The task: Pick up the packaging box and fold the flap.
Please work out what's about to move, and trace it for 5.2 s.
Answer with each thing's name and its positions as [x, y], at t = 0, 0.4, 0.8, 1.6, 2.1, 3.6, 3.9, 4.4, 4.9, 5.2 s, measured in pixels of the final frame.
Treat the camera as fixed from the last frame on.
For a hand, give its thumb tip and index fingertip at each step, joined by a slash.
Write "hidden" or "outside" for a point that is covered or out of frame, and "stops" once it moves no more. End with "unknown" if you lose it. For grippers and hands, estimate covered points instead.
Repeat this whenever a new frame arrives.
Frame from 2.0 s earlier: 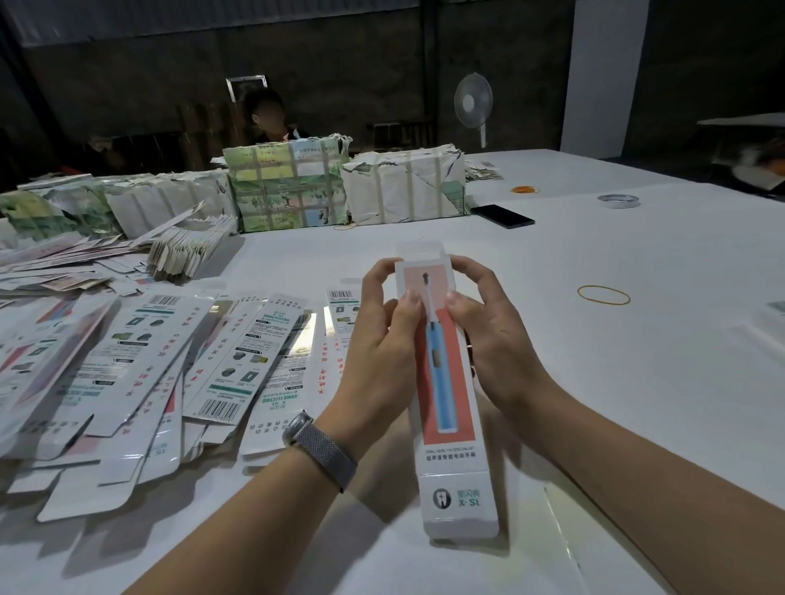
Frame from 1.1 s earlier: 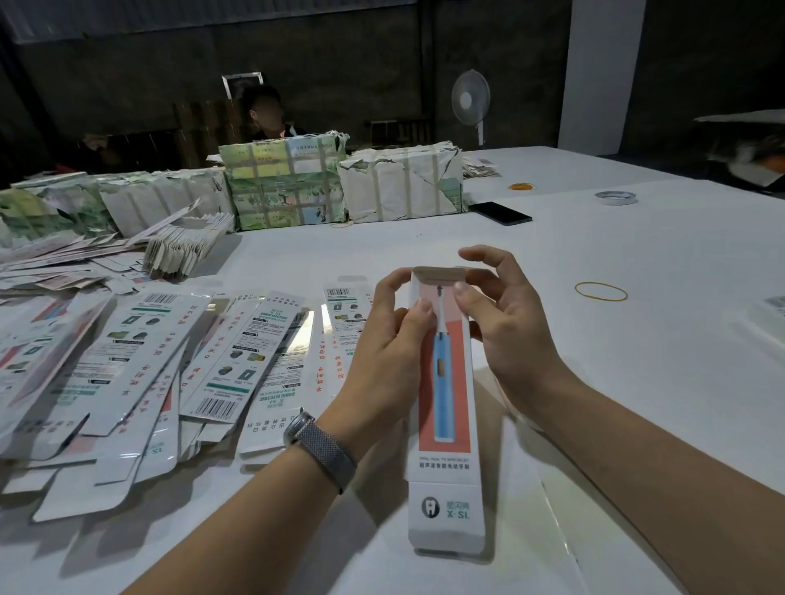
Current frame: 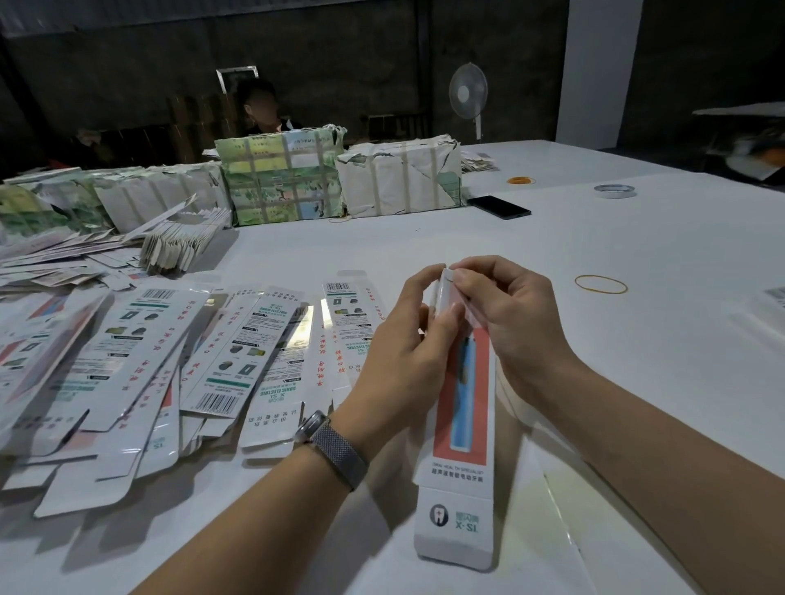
white and red toothbrush box: [461, 405] [462, 407] [462, 409] [447, 396] [438, 347] hidden hidden hidden hidden hidden
white toothbrush box with barcode: [351, 329] [351, 329] [351, 329] [351, 329] hidden [356, 294] [372, 306] [444, 281] [416, 360] [432, 357]
left hand: [457, 298]/[454, 263] [467, 305]/[461, 252] [461, 304]/[463, 263] [430, 292]/[429, 251] [416, 272]/[371, 240] [390, 331]/[380, 320] [397, 337]/[379, 306] [412, 295]/[407, 273] [387, 269]/[422, 272] [370, 260]/[445, 270]
right hand: [454, 267]/[447, 275] [467, 264]/[452, 269] [479, 270]/[461, 278] [452, 271]/[461, 270] [413, 314]/[417, 250] [429, 329]/[416, 316] [433, 325]/[419, 322] [458, 270]/[463, 251] [416, 307]/[416, 260] [419, 291]/[421, 263]

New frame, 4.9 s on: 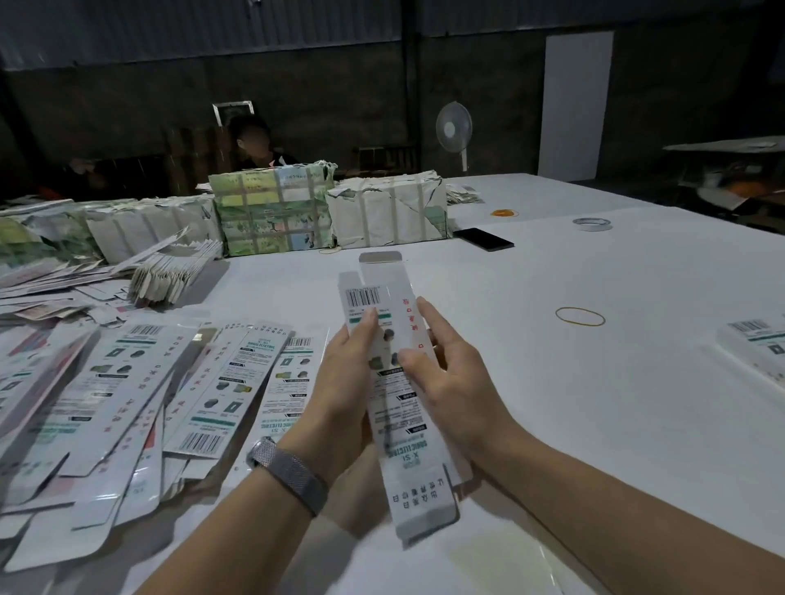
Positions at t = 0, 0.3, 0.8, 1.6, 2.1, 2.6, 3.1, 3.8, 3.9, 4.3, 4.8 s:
white toothbrush box with barcode: [400, 399] [414, 397] [415, 406] [427, 418] [427, 425] [432, 431] [445, 442] [450, 451] [450, 452] [449, 455] [447, 461]
left hand: [373, 307]/[406, 309] [356, 299]/[428, 307] [368, 303]/[413, 310] [391, 306]/[402, 287] [400, 313]/[410, 295] [402, 315]/[396, 279] [421, 322]/[423, 303] [444, 333]/[439, 308] [444, 335]/[439, 304] [439, 337]/[439, 298] [432, 336]/[444, 312]
right hand: [400, 344]/[400, 297] [403, 329]/[404, 302] [404, 332]/[390, 308] [425, 315]/[418, 277] [430, 320]/[423, 302] [428, 320]/[449, 265] [438, 296]/[438, 304] [435, 307]/[431, 314] [441, 303]/[437, 311] [449, 305]/[438, 314] [457, 312]/[444, 322]

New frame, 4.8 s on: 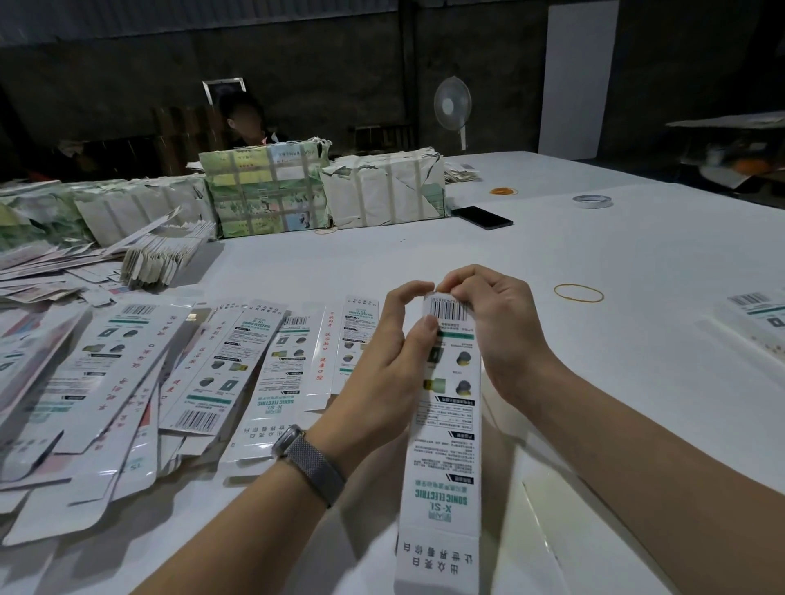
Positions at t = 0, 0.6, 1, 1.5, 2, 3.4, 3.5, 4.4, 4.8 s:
white toothbrush box with barcode: [444, 436] [434, 416] [433, 416] [424, 382] [688, 308] hidden hidden hidden hidden
white and red toothbrush box: [345, 343] [345, 343] [345, 343] hidden hidden [365, 326] [381, 328] [415, 339] [417, 340]
left hand: [429, 312]/[440, 287] [404, 298]/[405, 279] [405, 298]/[406, 279] [371, 274]/[365, 267] [416, 291]/[426, 268] [364, 344]/[358, 319] [370, 335]/[371, 313] [398, 304]/[402, 290] [420, 306]/[416, 295]
right hand: [454, 287]/[441, 297] [431, 289]/[435, 275] [432, 289]/[437, 284] [383, 320]/[398, 264] [658, 308]/[663, 272] [422, 332]/[410, 333] [426, 327]/[413, 323] [403, 303]/[410, 255] [417, 298]/[409, 252]

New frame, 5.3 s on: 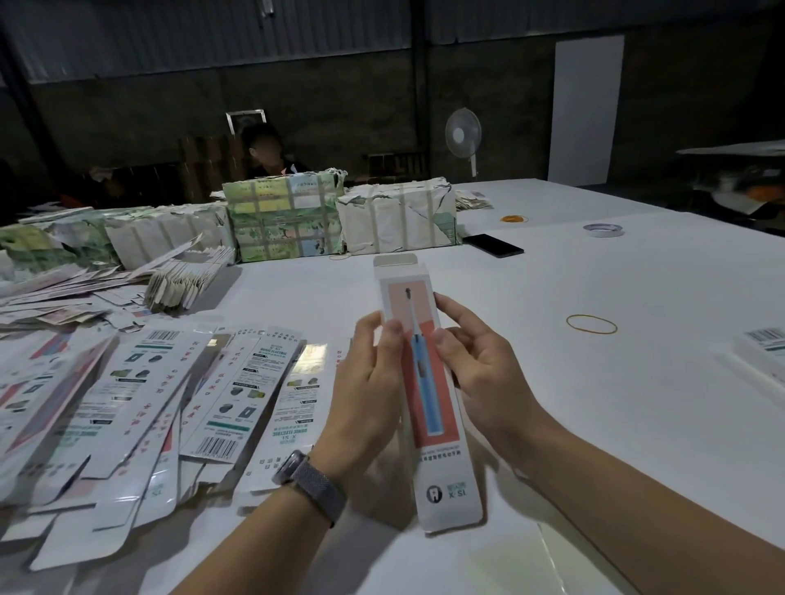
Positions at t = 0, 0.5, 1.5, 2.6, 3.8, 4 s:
white and red toothbrush box: [424, 390] [439, 424] [445, 446] [460, 470] [440, 456] [442, 457]
left hand: [394, 322]/[408, 316] [410, 325]/[406, 301] [416, 329]/[408, 299] [441, 345]/[443, 317] [427, 332]/[422, 308] [426, 340]/[424, 300]
right hand: [433, 324]/[423, 287] [440, 312]/[433, 292] [453, 309]/[440, 301] [445, 315]/[441, 323] [449, 308]/[453, 312] [450, 311]/[457, 323]

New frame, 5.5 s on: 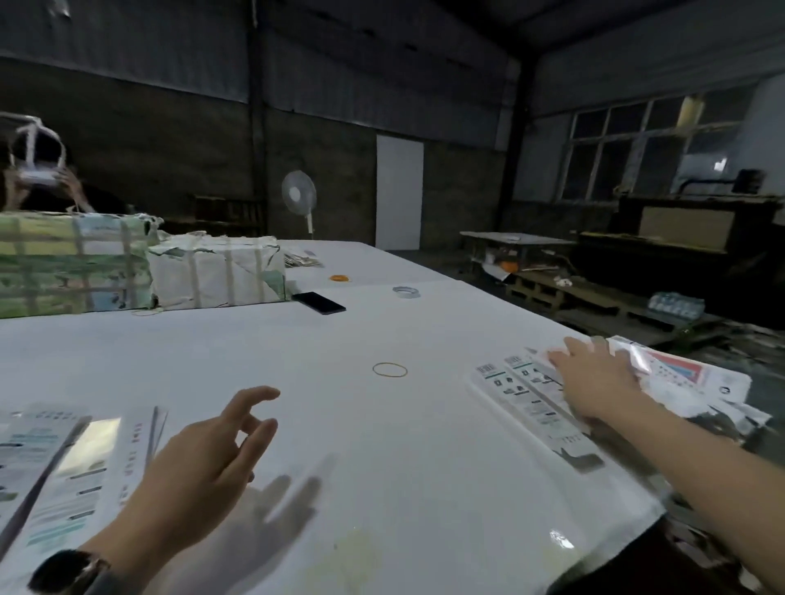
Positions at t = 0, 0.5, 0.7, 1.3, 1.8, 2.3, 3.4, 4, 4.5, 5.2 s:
white and red toothbrush box: [656, 368] [584, 380] hidden hidden hidden hidden hidden hidden hidden hidden
white toothbrush box with barcode: [76, 488] [76, 488] [76, 488] [150, 419] [207, 386] [207, 416] [200, 433] [211, 443] [200, 449] [204, 451]
left hand: [274, 425]/[288, 404] [239, 433]/[251, 430] [209, 429]/[211, 432] [169, 433]/[184, 387] [202, 381]/[197, 329] [172, 375]/[239, 374] [180, 374]/[243, 370] [204, 381]/[243, 377] [202, 380]/[169, 338] [194, 376]/[189, 340]
right hand: [576, 380]/[550, 357] [281, 388]/[272, 374] [223, 420]/[212, 417] [225, 425]/[220, 419] [243, 371]/[231, 360] [212, 392]/[232, 349] [246, 378]/[243, 345] [233, 390]/[220, 361] [223, 394]/[211, 355] [225, 387]/[224, 337]

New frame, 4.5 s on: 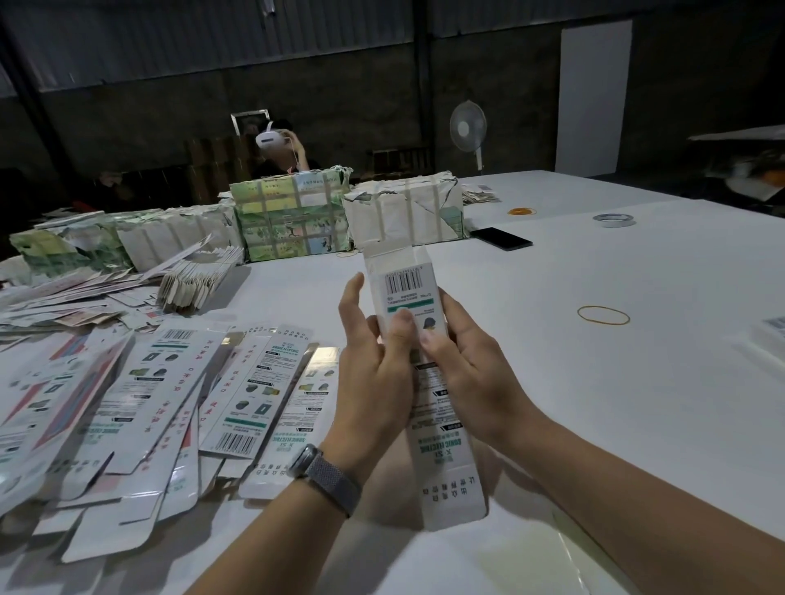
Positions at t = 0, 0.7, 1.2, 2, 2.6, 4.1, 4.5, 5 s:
white toothbrush box with barcode: [424, 386] [431, 394] [441, 423] [444, 443] [454, 452] [449, 439] [449, 444] [441, 444]
left hand: [404, 311]/[372, 268] [398, 306]/[389, 269] [425, 322]/[426, 294] [426, 331]/[436, 305] [448, 340]/[452, 303] [429, 331]/[426, 291] [433, 334]/[428, 308] [421, 327]/[424, 309]
right hand: [424, 327]/[408, 287] [427, 319]/[421, 267] [446, 308]/[436, 300] [449, 301]/[445, 315] [452, 318]/[442, 318] [447, 309]/[447, 300] [461, 300]/[451, 310] [454, 298]/[444, 314]

